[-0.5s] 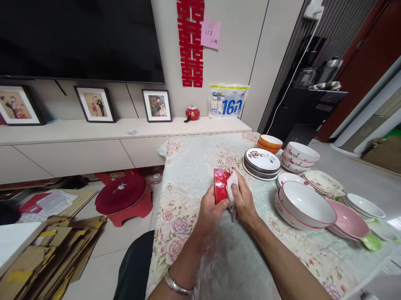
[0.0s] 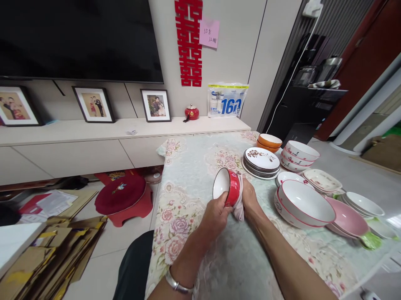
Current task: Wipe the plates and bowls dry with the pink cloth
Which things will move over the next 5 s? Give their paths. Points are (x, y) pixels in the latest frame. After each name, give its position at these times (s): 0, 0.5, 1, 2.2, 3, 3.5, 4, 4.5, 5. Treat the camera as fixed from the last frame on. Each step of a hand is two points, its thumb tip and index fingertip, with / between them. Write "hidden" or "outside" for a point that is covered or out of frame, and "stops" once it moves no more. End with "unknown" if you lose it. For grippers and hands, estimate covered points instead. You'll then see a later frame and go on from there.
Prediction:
small red bowl with white inside: (226, 187) (227, 192) (226, 188) (228, 191) (227, 188) (228, 190) (228, 185) (227, 183) (218, 180)
pink cloth: (239, 200) (233, 187) (236, 191) (235, 189) (239, 199) (239, 194) (239, 194) (237, 209) (235, 208)
left hand: (232, 209)/(235, 203) (235, 211)/(237, 202) (233, 202)/(233, 199) (233, 206)/(232, 205) (226, 208)/(229, 202) (234, 210)/(233, 206) (234, 201)/(231, 187) (230, 201)/(231, 193) (218, 196)/(224, 202)
right hand: (242, 173)/(232, 180) (234, 183)/(225, 173) (237, 179)/(230, 173) (236, 179)/(229, 171) (243, 173)/(233, 172) (239, 177)/(232, 172) (241, 174)/(235, 168) (232, 183)/(227, 179) (241, 176)/(236, 172)

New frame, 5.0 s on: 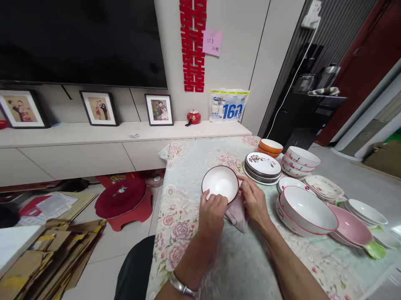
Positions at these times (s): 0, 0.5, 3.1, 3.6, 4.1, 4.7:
small red bowl with white inside: (220, 185) (226, 186) (274, 143) stops
pink cloth: (236, 214) (237, 216) (234, 203) (235, 207) stops
left hand: (220, 201)/(225, 207) (226, 204)/(233, 201) (222, 204)/(226, 195) unknown
right hand: (243, 182)/(238, 177) (246, 183)/(241, 178) (241, 180)/(236, 177) (246, 209)/(243, 204) (251, 211)/(246, 205) (252, 218)/(250, 195)

